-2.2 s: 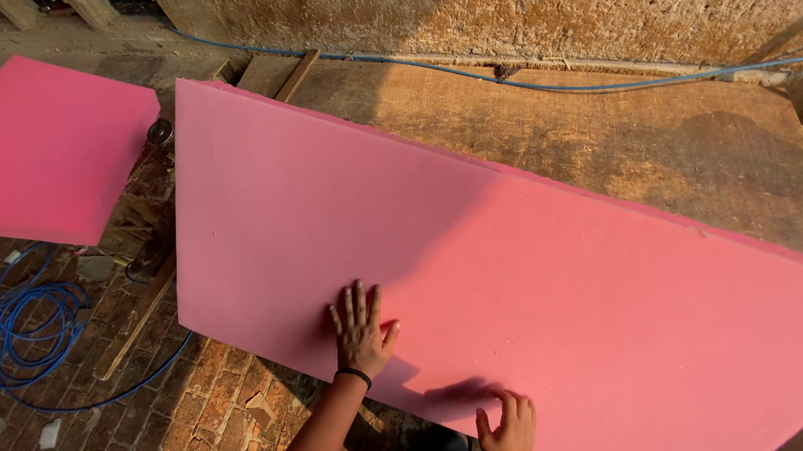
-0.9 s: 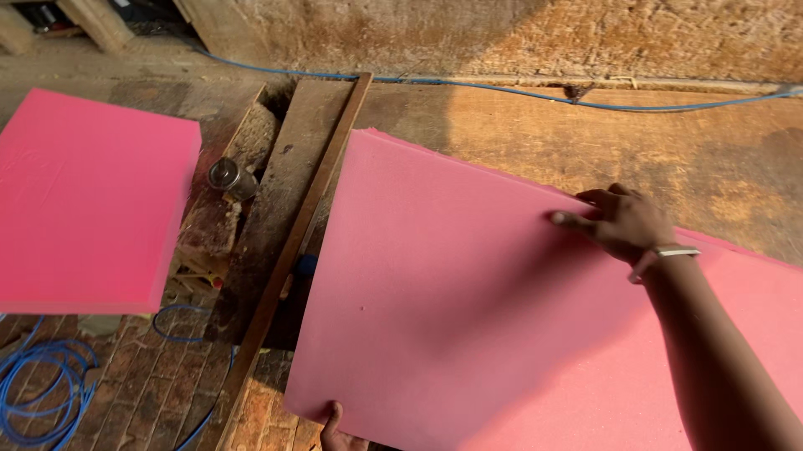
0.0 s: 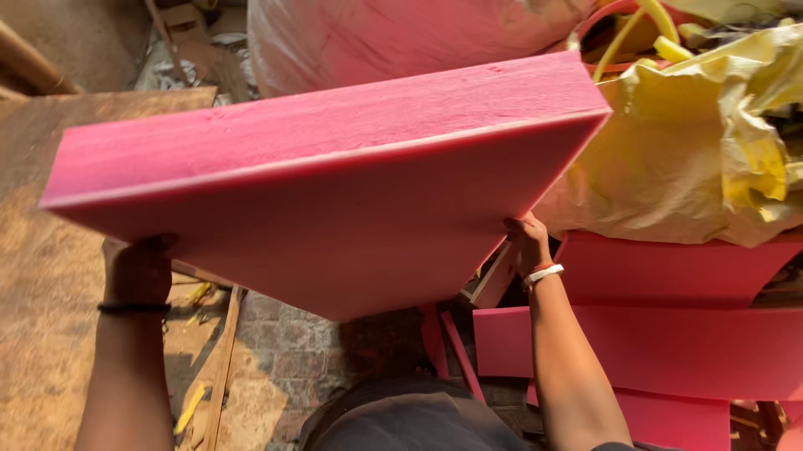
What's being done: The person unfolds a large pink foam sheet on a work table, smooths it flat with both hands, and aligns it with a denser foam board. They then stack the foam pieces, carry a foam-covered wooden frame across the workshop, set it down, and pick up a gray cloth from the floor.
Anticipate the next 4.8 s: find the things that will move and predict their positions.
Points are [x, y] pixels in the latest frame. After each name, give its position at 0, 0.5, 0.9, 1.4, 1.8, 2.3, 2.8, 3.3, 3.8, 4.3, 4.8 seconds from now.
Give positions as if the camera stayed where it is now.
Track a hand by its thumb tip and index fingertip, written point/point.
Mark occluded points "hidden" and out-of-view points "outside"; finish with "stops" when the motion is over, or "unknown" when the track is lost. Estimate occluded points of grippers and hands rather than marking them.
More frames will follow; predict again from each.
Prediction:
large thick pink foam slab: [345, 207] [463, 148] [450, 133] [435, 97] [449, 213] stops
left hand: [168, 239]/[155, 209] [344, 25]/[346, 4] [417, 52]/[402, 21] [487, 167]/[486, 145] [490, 374]/[500, 375] outside outside outside outside outside outside
right hand: [509, 214]/[504, 201] [576, 213]/[571, 205] [550, 165]/[552, 168] [550, 370]/[547, 369] outside outside outside outside outside outside outside

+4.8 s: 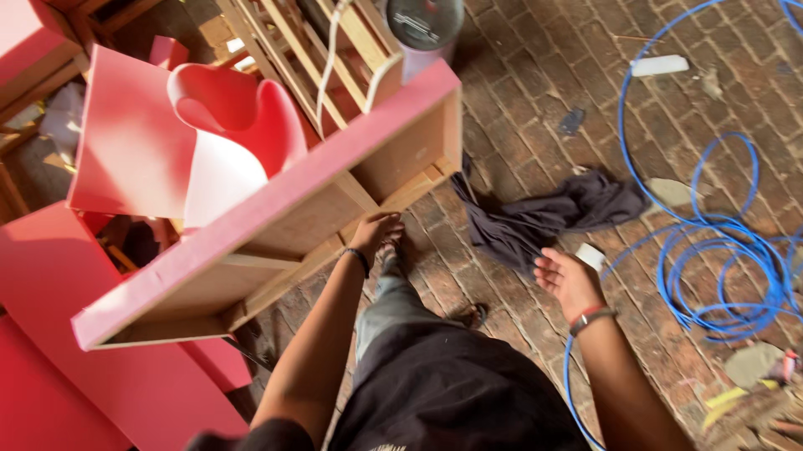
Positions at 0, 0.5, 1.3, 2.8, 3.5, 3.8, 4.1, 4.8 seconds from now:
wooden frame covered in pink foam: [282, 225] [297, 222] [271, 242] [337, 324] [356, 341] [349, 363] [351, 361] [438, 409]
left hand: [395, 217]/[399, 215] [338, 150]/[355, 175] [268, 207]/[286, 202] [381, 329]/[391, 326] [435, 373]/[435, 371] [433, 398]/[430, 389] [333, 402]/[345, 394] outside
right hand: [553, 253]/[545, 254] [457, 174]/[452, 177] [479, 193]/[469, 200] [496, 325]/[495, 323] [533, 383]/[532, 381] [516, 405]/[504, 399] [485, 407]/[474, 400] [604, 387]/[595, 373]

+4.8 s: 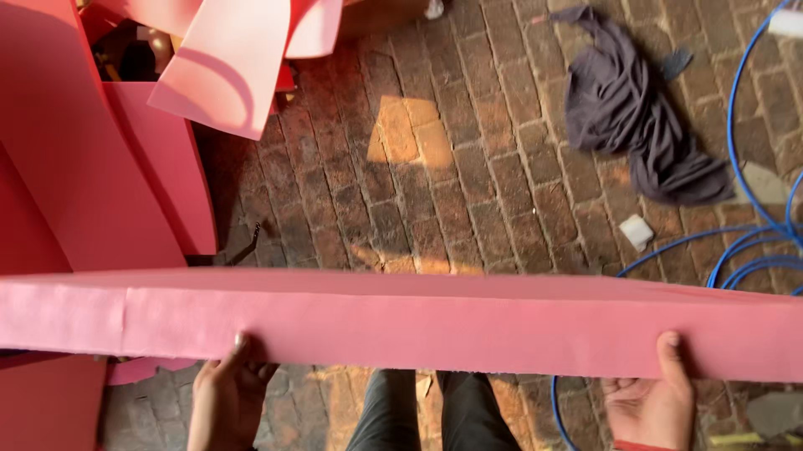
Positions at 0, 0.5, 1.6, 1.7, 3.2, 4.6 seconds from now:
wooden frame covered in pink foam: [414, 326] [393, 262] [322, 271] [326, 259] [346, 199] [398, 269]
left hand: [237, 331]/[244, 323] [278, 312]/[278, 307] [259, 289]/[251, 285] [257, 252]/[248, 252] [276, 236]/[276, 230] [271, 328]/[269, 322]
right hand: [666, 332]/[651, 317] [611, 192]/[596, 192] [616, 159]/[605, 159] [607, 143]/[599, 142] [492, 148]/[485, 148] [490, 256]/[487, 258]

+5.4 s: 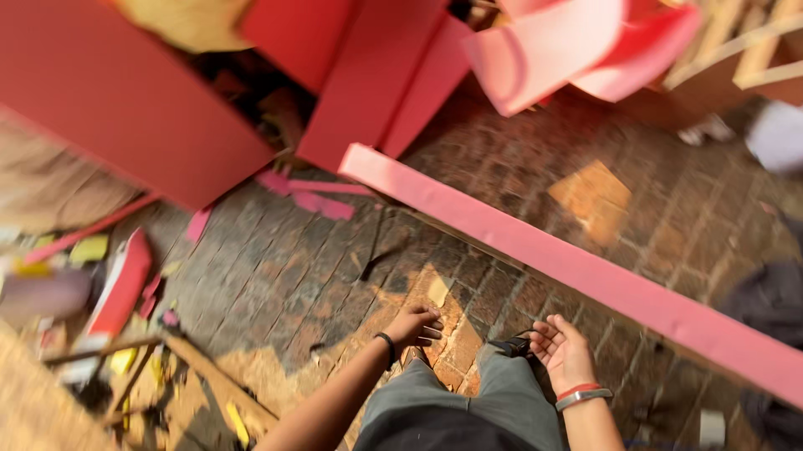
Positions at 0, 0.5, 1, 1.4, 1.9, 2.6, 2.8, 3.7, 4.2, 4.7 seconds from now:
left hand: [430, 309]/[431, 314] [259, 356]/[265, 358] outside outside outside outside outside outside outside outside
right hand: [557, 316]/[547, 319] [335, 209]/[336, 213] [238, 403]/[246, 406] [206, 426]/[215, 427] [188, 328]/[193, 330] [92, 383]/[101, 385] [79, 426]/[91, 427] outside outside outside

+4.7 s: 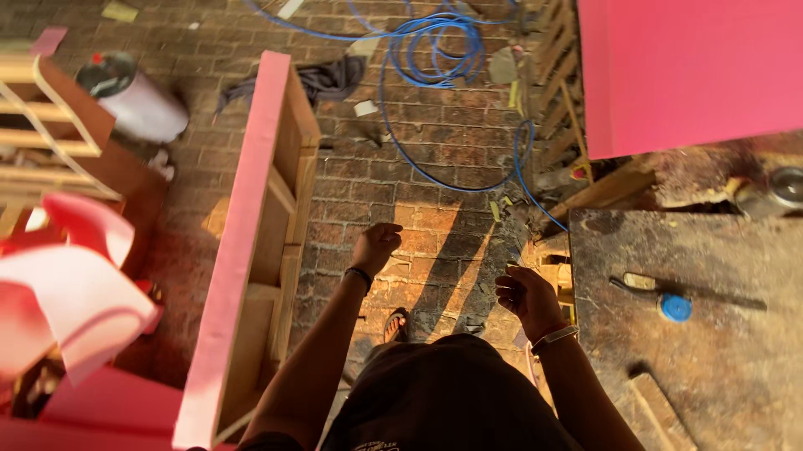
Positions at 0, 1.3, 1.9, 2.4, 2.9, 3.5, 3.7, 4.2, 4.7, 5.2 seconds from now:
wooden frame covered in pink foam: [251, 251] [251, 251] [251, 251] [262, 240] [264, 256] [275, 258] [282, 248] [286, 231] [275, 211] [275, 211]
left hand: [399, 238]/[399, 228] [214, 266]/[214, 259] [237, 224]/[233, 223] [243, 218]/[238, 222] [249, 243]/[245, 249] [253, 261]/[248, 268] [253, 277]/[241, 287] [273, 305]/[252, 309] [191, 320]/[192, 314] [105, 258]/[97, 257]
right hand: [516, 269]/[508, 272] [304, 182]/[308, 191] [278, 135]/[282, 140] [276, 169]/[268, 165] [292, 146]/[275, 136] [280, 142]/[275, 134] [271, 174]/[263, 168] [274, 232]/[267, 231] [229, 271]/[230, 274] [107, 239]/[89, 246]

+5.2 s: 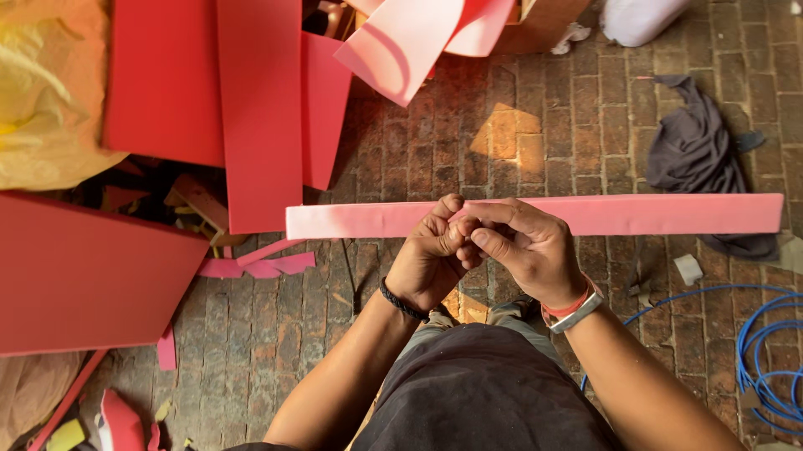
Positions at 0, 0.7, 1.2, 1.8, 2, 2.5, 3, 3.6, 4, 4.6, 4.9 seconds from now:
gray fabric sheet: hidden hidden hidden hidden hidden hidden outside outside [774, 386] [475, 196] [468, 196]
left hand: [457, 224]/[457, 205] outside outside outside outside outside outside [683, 326]/[654, 303] [431, 380]/[422, 364] [330, 97]/[291, 89] [346, 257]/[328, 252]
right hand: [480, 236]/[469, 217] outside outside outside outside outside outside outside [734, 171]/[686, 164] [552, 77]/[526, 79] [520, 127]/[529, 127]

